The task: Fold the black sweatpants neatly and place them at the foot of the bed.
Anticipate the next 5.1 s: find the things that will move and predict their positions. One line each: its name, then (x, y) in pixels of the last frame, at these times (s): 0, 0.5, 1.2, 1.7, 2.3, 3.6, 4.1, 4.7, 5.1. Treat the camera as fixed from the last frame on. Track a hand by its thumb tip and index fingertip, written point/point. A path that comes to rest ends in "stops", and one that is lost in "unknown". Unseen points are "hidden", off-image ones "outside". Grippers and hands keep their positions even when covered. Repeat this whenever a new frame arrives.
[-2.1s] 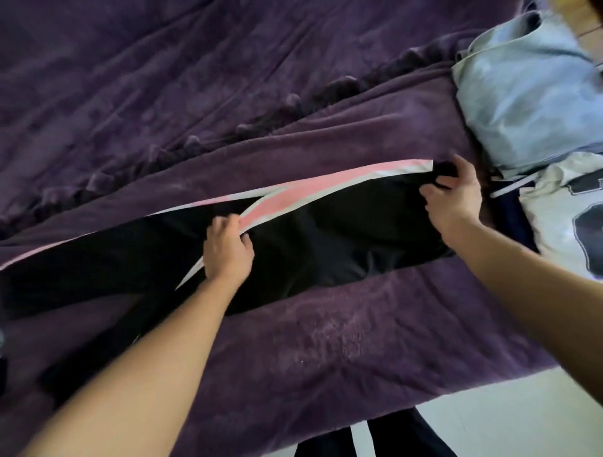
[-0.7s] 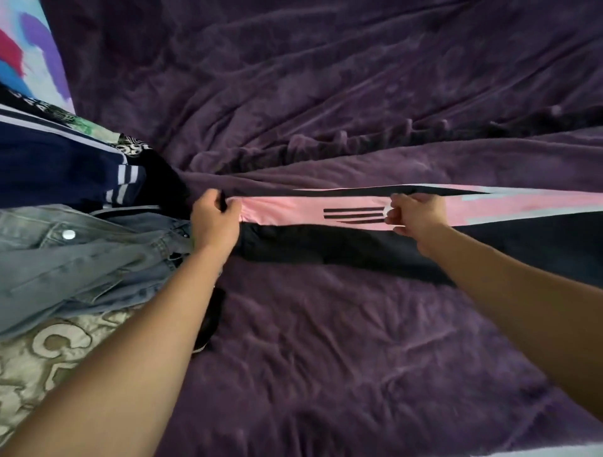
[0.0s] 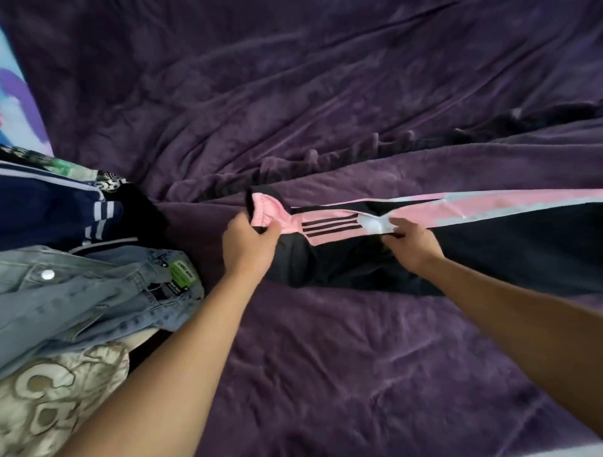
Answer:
black sweatpants with pink stripe: (457, 240) (570, 241) outside (548, 236) (512, 240) (410, 246) (573, 341) outside outside
left hand: (275, 221)/(264, 222) (464, 266)/(445, 246) (481, 276)/(464, 258) (448, 283)/(435, 265) (463, 273)/(477, 244) (367, 237)/(353, 217) (450, 287)/(442, 266) outside outside
right hand: (383, 237)/(389, 218) (525, 263)/(519, 255) outside (478, 273)/(481, 243) (569, 231)/(571, 229) (415, 240)/(430, 215) (516, 303)/(531, 274) outside outside

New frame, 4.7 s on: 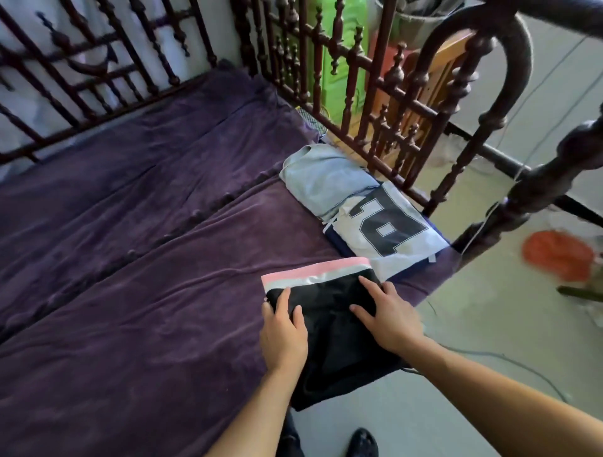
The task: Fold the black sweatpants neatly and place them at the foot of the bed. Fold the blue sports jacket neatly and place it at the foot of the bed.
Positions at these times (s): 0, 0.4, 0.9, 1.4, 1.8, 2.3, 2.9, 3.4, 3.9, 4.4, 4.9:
black sweatpants with pink stripe: (330, 330) (349, 237) (340, 162) (333, 178) (334, 168) stops
left hand: (296, 305)/(287, 287) (316, 218)/(306, 205) (322, 161)/(308, 143) (330, 186)/(316, 172) (328, 207)/(320, 207) (261, 329)/(257, 331) outside outside unknown
right hand: (352, 302)/(362, 272) (366, 209)/(371, 184) (352, 135)/(351, 116) (342, 177)/(341, 162) (350, 177)/(345, 165) (306, 269)/(306, 264) outside outside outside outside outside

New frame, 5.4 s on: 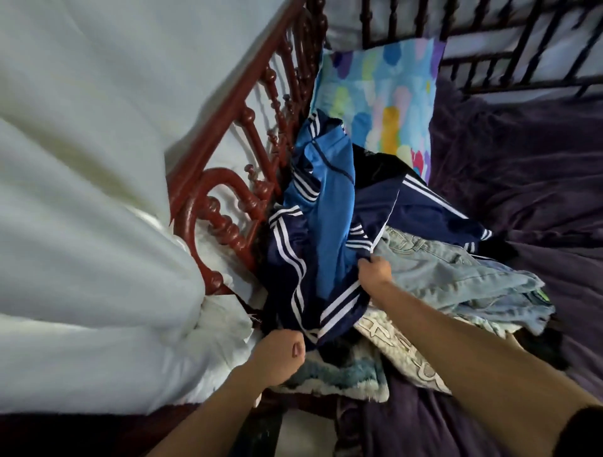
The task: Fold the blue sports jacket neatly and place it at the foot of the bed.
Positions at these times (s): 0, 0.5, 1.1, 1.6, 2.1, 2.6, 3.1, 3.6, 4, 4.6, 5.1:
blue sports jacket: (330, 226) (411, 222) outside outside outside outside outside outside outside outside outside
left hand: (301, 350)/(300, 353) (385, 249)/(393, 228) outside outside outside unknown
right hand: (362, 262)/(355, 261) outside unknown

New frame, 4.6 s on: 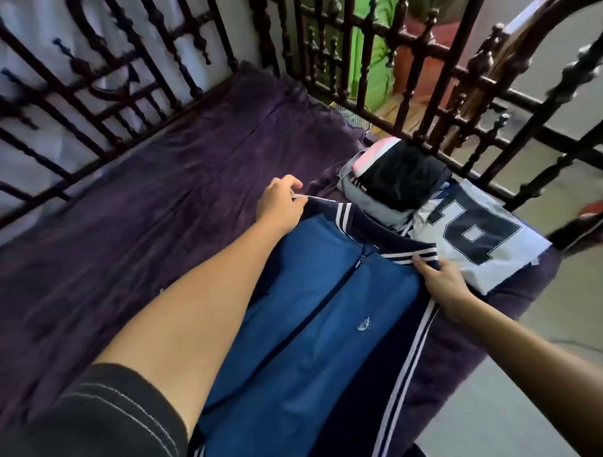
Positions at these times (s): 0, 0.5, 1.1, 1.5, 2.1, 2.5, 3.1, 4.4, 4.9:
blue sports jacket: (306, 330) (310, 326) (296, 333) (306, 324) (297, 318) (301, 317) (294, 339) (299, 343) (294, 349)
left hand: (304, 197)/(300, 189) (241, 325)/(237, 322) (169, 328)/(157, 337) (170, 326)/(152, 339) (194, 356)/(191, 368) (236, 456)/outside outside outside/(265, 454) (230, 447)/(228, 440)
right hand: (410, 257)/(405, 268) (352, 282)/(355, 285) (274, 246)/(277, 240) (266, 235)/(266, 228) (277, 299)/(267, 283) (359, 396)/(339, 365) outside/(370, 428) (368, 378)/(358, 349) (370, 389)/(385, 377)

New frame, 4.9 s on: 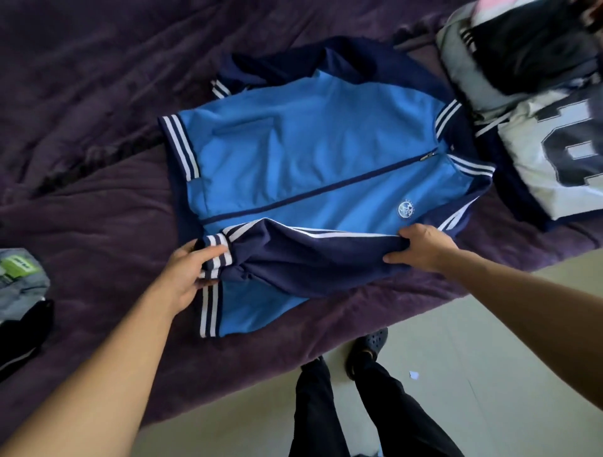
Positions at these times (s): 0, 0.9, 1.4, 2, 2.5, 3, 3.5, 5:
blue sports jacket: (320, 188) (321, 177) (337, 183) (330, 186) (333, 163) (326, 191) (324, 184) (328, 185)
left hand: (226, 248)/(225, 242) (362, 177)/(355, 156) (329, 120)/(319, 120) (291, 58)/(281, 73) (335, 75)/(328, 59) (339, 117)/(338, 129) (367, 155)/(364, 164) (292, 326)/(291, 290)
right hand: (385, 257)/(409, 251) (428, 218)/(426, 206) (385, 38)/(390, 35) (388, 110)/(394, 124) (435, 68)/(422, 67) (398, 85)/(395, 121) (429, 99)/(426, 99) (407, 302)/(396, 250)

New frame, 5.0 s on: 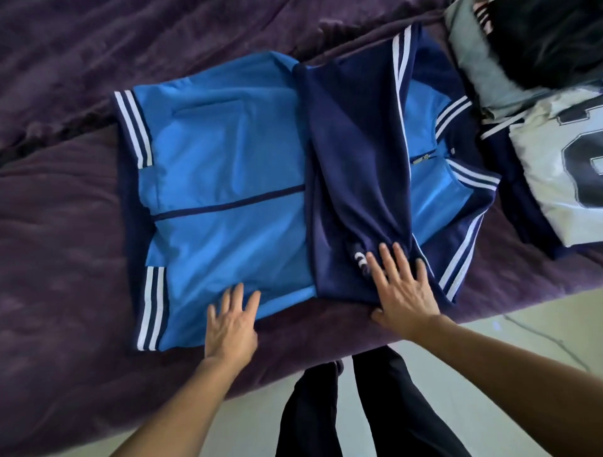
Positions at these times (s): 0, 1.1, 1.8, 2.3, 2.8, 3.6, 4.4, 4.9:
blue sports jacket: (301, 188) (288, 126) (296, 124) (294, 122) (301, 96) (240, 133) stops
left hand: (248, 349)/(252, 306) (120, 108)/(125, 99) (238, 122)/(221, 106) (361, 120)/(368, 97) (327, 82)/(333, 96) (217, 143)/(220, 149) (284, 97)/(293, 71) (267, 105)/(275, 79)
right hand: (381, 333)/(375, 269) (374, 50)/(356, 49) (339, 91)/(345, 72) (436, 115)/(431, 135) (414, 49)/(411, 40) (304, 153)/(294, 129) (292, 197)/(291, 169) (315, 127)/(333, 111)

